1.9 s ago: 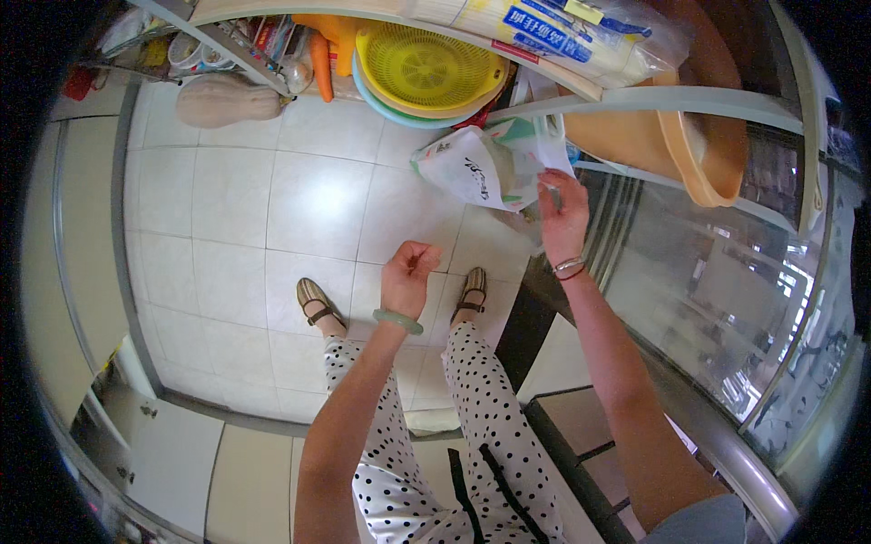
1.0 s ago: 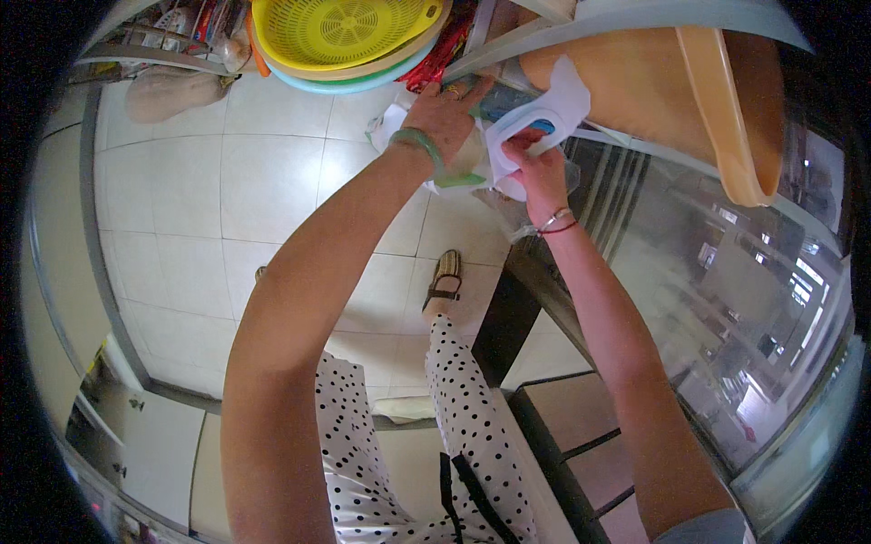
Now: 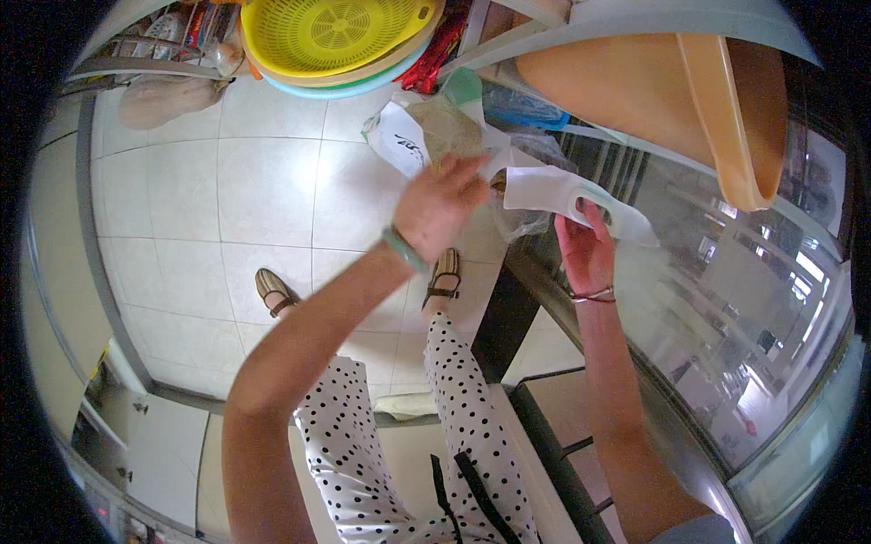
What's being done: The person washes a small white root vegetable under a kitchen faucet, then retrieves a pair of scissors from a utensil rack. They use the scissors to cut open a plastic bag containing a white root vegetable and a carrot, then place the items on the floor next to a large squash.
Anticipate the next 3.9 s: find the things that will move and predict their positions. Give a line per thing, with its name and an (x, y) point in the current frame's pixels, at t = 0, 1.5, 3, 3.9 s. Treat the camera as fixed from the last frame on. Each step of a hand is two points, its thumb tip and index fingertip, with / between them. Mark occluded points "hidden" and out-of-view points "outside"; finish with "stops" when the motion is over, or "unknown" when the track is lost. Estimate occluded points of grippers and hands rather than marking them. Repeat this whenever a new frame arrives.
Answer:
white and green plastic rice bag: (429, 133) (426, 130) (428, 129) (450, 122)
white plastic bag handle strip: (582, 204) (526, 196) hidden (559, 161)
left hand: (475, 189)/(476, 180) (503, 152)/(506, 147) (491, 174)/(502, 164) (446, 205)/(442, 203)
right hand: (591, 210)/(589, 195) (511, 151)/(513, 145) (512, 167)/(508, 142) (489, 160)/(487, 138)

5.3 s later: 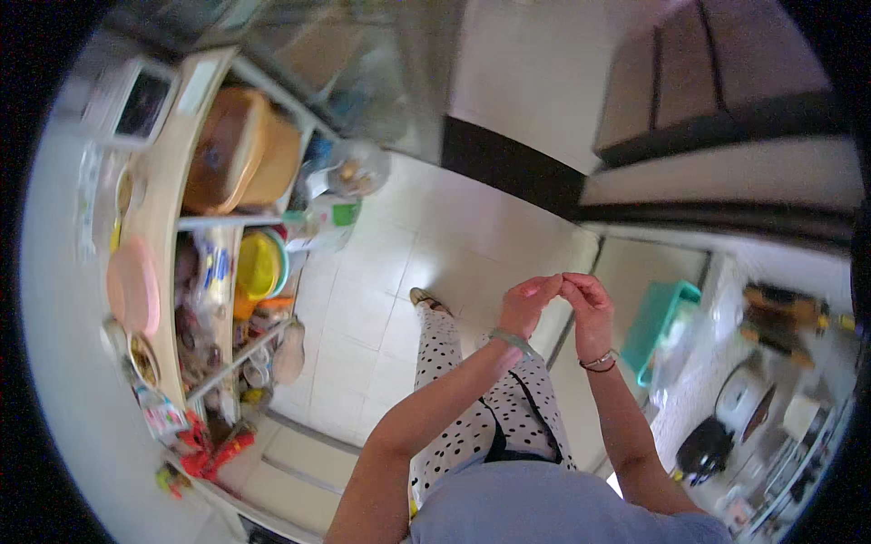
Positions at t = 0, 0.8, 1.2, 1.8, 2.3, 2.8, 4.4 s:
left hand: (553, 280)/(556, 286) (665, 361)/(668, 356) (640, 380)/(655, 365) (734, 456)/(737, 445) (739, 491)/(731, 489) (732, 482)/(723, 485) (762, 420)/(759, 409)
right hand: (566, 287)/(565, 276) (681, 372)/(690, 373) (688, 371)/(687, 370) (741, 480)/(743, 470) (749, 524)/(749, 519) (734, 507)/(731, 503) (771, 456)/(769, 448)

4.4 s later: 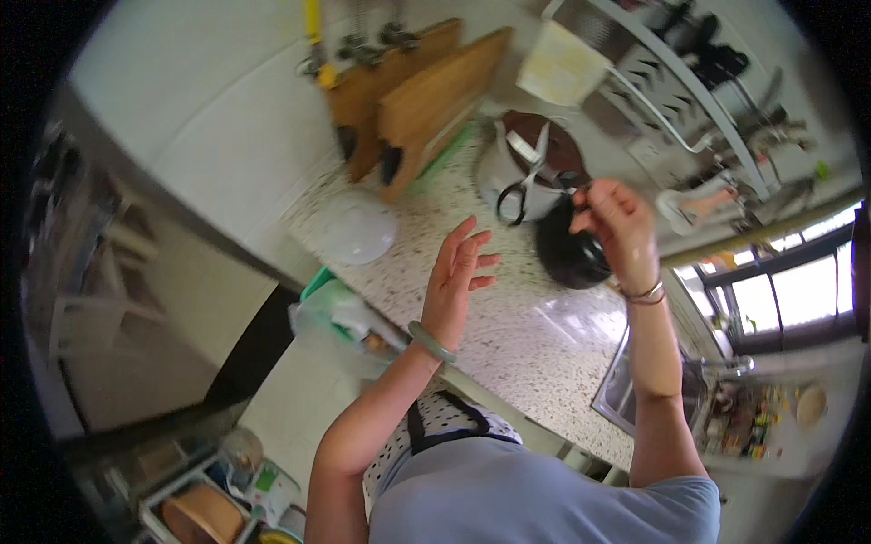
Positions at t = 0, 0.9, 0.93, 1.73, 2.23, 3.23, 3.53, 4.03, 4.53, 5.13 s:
black-handled scissors: (533, 177) (266, 488) (265, 492) (242, 482) (251, 468) (263, 457) stops
left hand: (472, 245)/(478, 223) (268, 490)/(265, 477) (268, 494)/(265, 482) (242, 507)/(242, 496) (232, 490)/(235, 483) (238, 467)/(240, 461) stops
right hand: (601, 190)/(586, 189) (270, 495)/(261, 485) (270, 500)/(260, 490) (239, 483)/(244, 482) (249, 469)/(254, 467) (262, 454)/(265, 454) (262, 456)/(265, 456) (266, 456)/(265, 455) (267, 455)/(267, 454) (271, 457)/(272, 456)

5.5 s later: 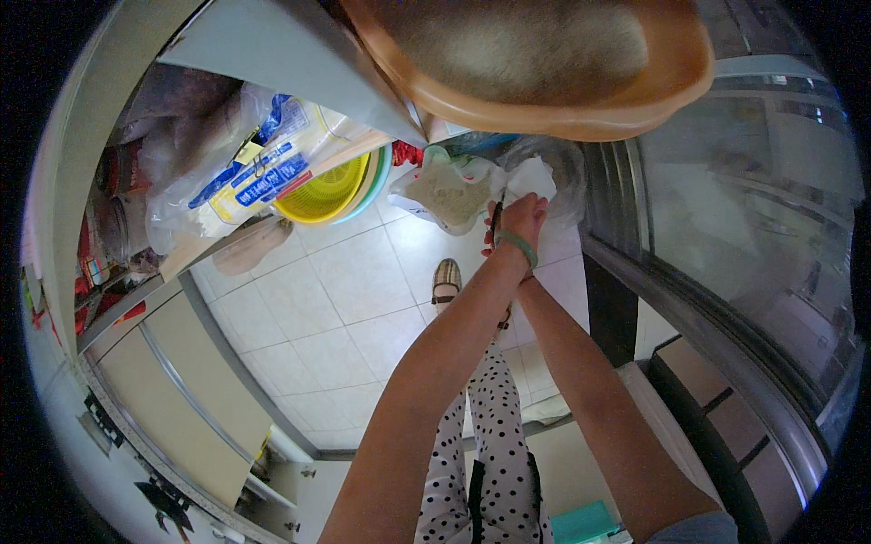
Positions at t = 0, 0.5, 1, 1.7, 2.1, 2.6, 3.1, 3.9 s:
black-handled scissors: (497, 216) (499, 217) (519, 222) (520, 209) (509, 203) (514, 194) stops
left hand: (521, 197)/(536, 196) (532, 198)/(534, 201) (510, 170)/(500, 146) (519, 164)/(509, 147) (517, 161)/(512, 144) (519, 159)/(514, 143) (521, 153)/(514, 142) (520, 140)/(510, 137)
right hand: (490, 231)/(485, 223) (500, 227)/(490, 221) (516, 225)/(528, 225) (519, 220)/(532, 218) (505, 213)/(514, 217) (509, 198)/(515, 205) (509, 193)/(516, 206) (513, 203)/(522, 212)

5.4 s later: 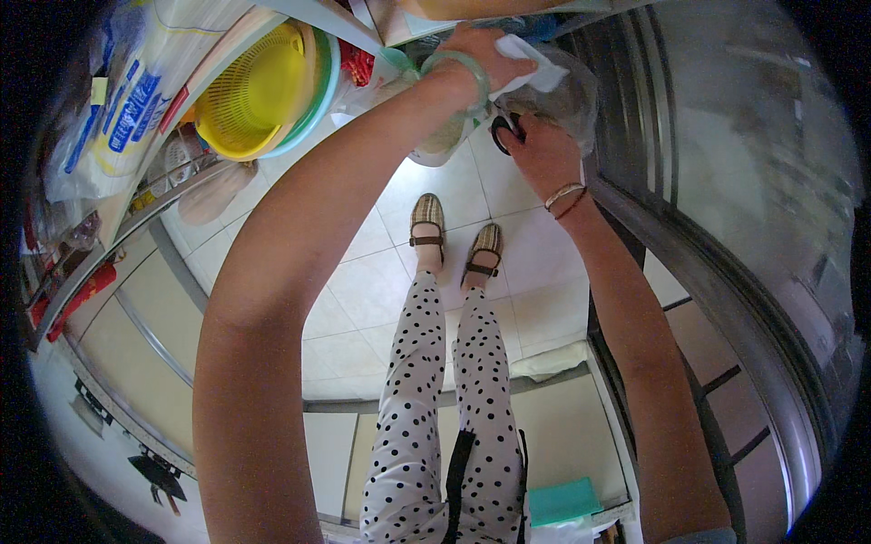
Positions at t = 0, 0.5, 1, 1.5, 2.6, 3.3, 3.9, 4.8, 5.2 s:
white plastic bag handle strip: (533, 64) (473, 49) (433, 40) (423, 30) (427, 37) (453, 50) (465, 47) (484, 57) (465, 41)
black-handled scissors: (504, 126) (519, 137) (486, 130) (482, 111) (480, 117) (488, 118) (485, 116) (499, 124) (474, 142)
left hand: (536, 75)/(499, 40) (449, 87)/(442, 77) (404, 90)/(403, 73) (393, 83)/(398, 56) (390, 104)/(390, 72) (425, 98)/(416, 69) (433, 106)/(423, 65) (432, 82)/(429, 67) (453, 79)/(441, 89)
right hand: (500, 132)/(522, 136) (524, 125)/(498, 158) (502, 120)/(469, 159) (498, 99)/(452, 127) (483, 107)/(473, 139) (486, 109)/(483, 140) (493, 107)/(470, 139) (509, 113)/(493, 139) (489, 131)/(465, 167)

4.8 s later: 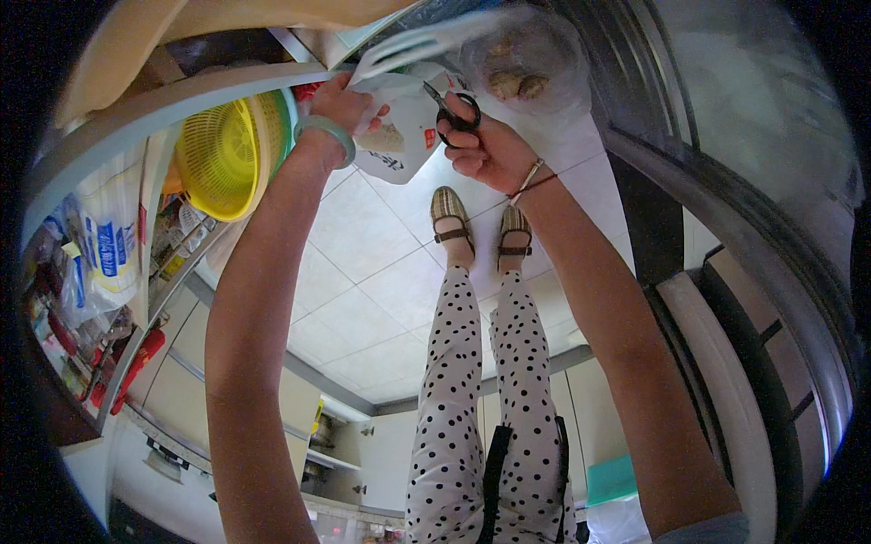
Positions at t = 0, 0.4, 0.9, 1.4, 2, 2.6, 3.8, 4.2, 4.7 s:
white and green plastic rice bag: (397, 133) (398, 126) (399, 125) (387, 111) (387, 119) (389, 125) (372, 123) (334, 142) (334, 142)
white plastic bag handle strip: (419, 46) (389, 40) (383, 48) (389, 50) (392, 50) (398, 48) (400, 185) (440, 231) (491, 305)
black-handled scissors: (449, 113) (426, 142) (434, 116) (405, 108) (416, 116) (418, 99) (491, 79) (491, 105) (544, 255)
left hand: (374, 93)/(370, 77) (391, 82)/(385, 96) (374, 78)/(370, 92) (382, 92)/(379, 108) (391, 102)/(388, 107) (390, 104)/(382, 101) (333, 171)/(340, 167) (368, 213)/(375, 199) (444, 298)/(440, 267)
right hand: (457, 98)/(447, 131) (438, 124)/(424, 171) (448, 101)/(425, 151) (418, 85)/(387, 136) (420, 90)/(410, 136) (416, 82)/(409, 118) (466, 92)/(475, 93) (452, 126)/(458, 123) (515, 282)/(512, 266)

